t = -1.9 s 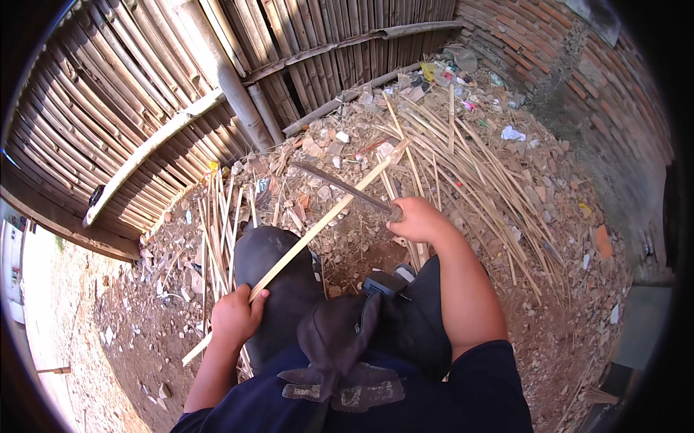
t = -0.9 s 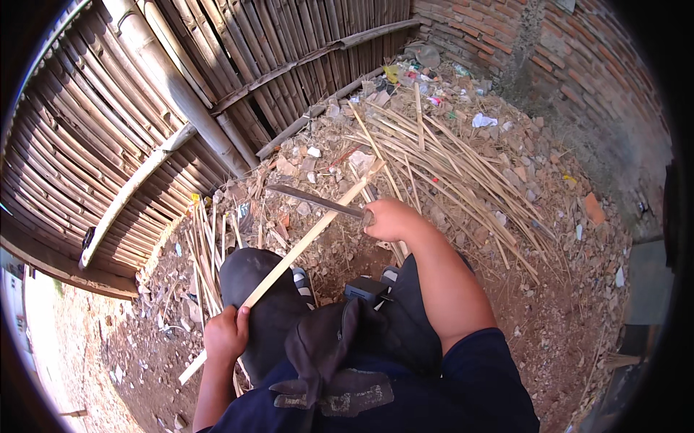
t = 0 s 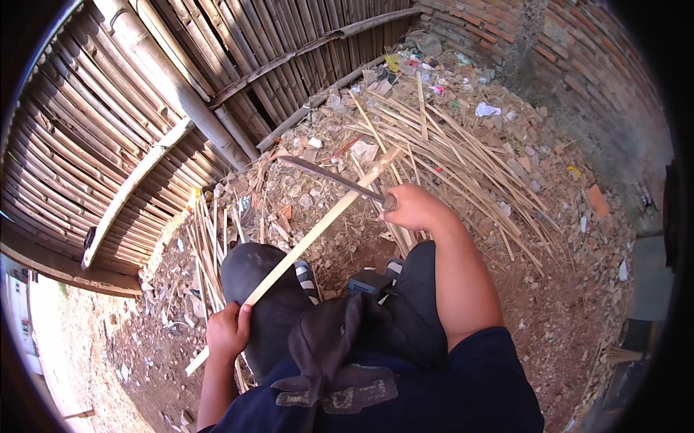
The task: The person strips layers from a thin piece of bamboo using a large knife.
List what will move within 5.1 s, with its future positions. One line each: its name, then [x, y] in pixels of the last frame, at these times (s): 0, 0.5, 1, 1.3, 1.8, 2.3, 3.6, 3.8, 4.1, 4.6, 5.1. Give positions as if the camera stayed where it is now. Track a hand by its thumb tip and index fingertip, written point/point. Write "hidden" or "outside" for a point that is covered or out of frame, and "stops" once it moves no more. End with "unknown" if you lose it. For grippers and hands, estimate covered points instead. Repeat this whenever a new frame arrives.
large knife: [335, 178] [327, 188] [316, 204] [331, 195] [328, 198] [325, 196] [320, 201] [308, 224] [308, 216] [334, 179] [325, 189]
left hand: [247, 305]/[237, 320] [246, 305]/[236, 321] [247, 304]/[237, 320] [248, 303]/[238, 319] [252, 304]/[239, 318] [250, 304]/[237, 318] [238, 330]/[232, 335] [242, 330]/[234, 339] [245, 327]/[233, 334] [250, 321]/[239, 327] [249, 321]/[236, 327]
right hand: [383, 221]/[385, 204] [375, 230]/[374, 210] [375, 238]/[372, 216] [382, 229]/[383, 211] [376, 226]/[381, 213] [376, 223]/[379, 211] [374, 225]/[377, 210] [365, 240]/[366, 226] [366, 237]/[366, 222] [377, 219]/[385, 205] [372, 222]/[375, 209]

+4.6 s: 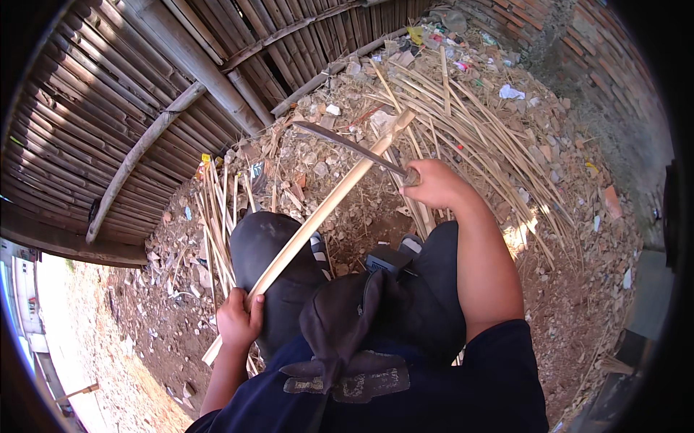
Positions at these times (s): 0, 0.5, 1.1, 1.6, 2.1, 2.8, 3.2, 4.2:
large knife: [356, 147] [345, 157] [328, 174] [343, 152] [423, 90] [416, 79] [386, 96] [322, 187]
thin bamboo strip: [304, 233] [303, 236] [301, 235] [307, 228] [305, 215] [303, 213] [296, 235] [295, 233]
right hand: [399, 193]/[408, 178] [393, 196]/[397, 182] [387, 203]/[388, 187] [396, 191]/[400, 176] [433, 153]/[447, 140] [420, 145]/[434, 132] [421, 158]/[427, 142] [386, 205]/[388, 192]

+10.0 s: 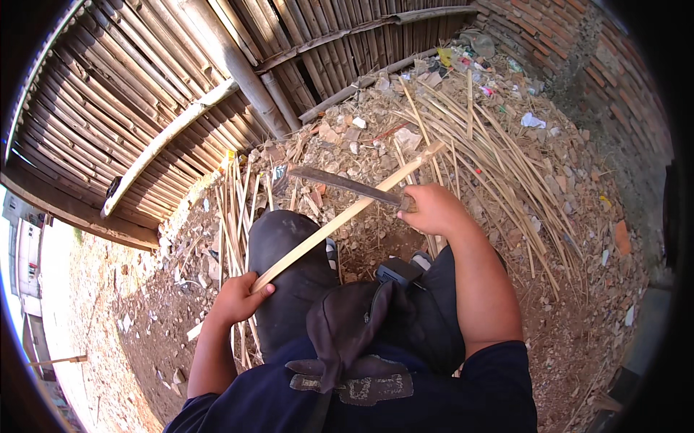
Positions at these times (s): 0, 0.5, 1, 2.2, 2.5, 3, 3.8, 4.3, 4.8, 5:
large knife: [351, 185] [351, 186] [335, 202] [356, 179] [339, 199] [360, 170] [325, 207] [330, 192] [326, 198] [395, 146]
right hand: [401, 216]/[408, 199] [401, 218]/[408, 197] [391, 227]/[397, 209] [400, 218]/[401, 198] [396, 221]/[399, 204] [398, 216]/[401, 198] [392, 218]/[390, 206] [392, 215]/[392, 201] [393, 219]/[389, 206] [426, 199]/[426, 189]

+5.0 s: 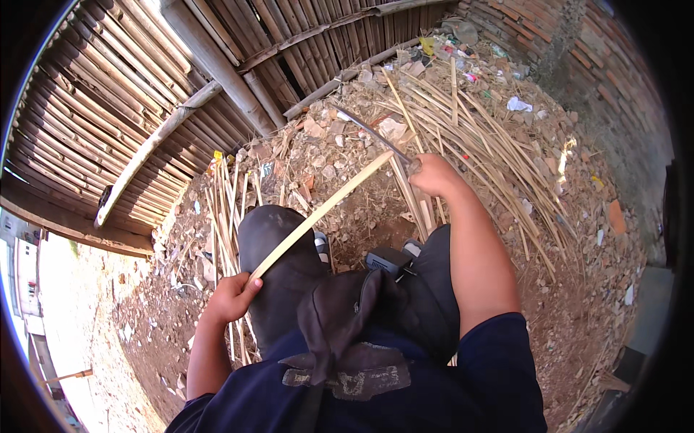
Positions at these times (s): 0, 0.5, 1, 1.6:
large knife: [374, 135] [383, 124] [386, 115] [385, 128]
thin bamboo strip: [296, 234] [296, 234] [303, 219] [295, 236]

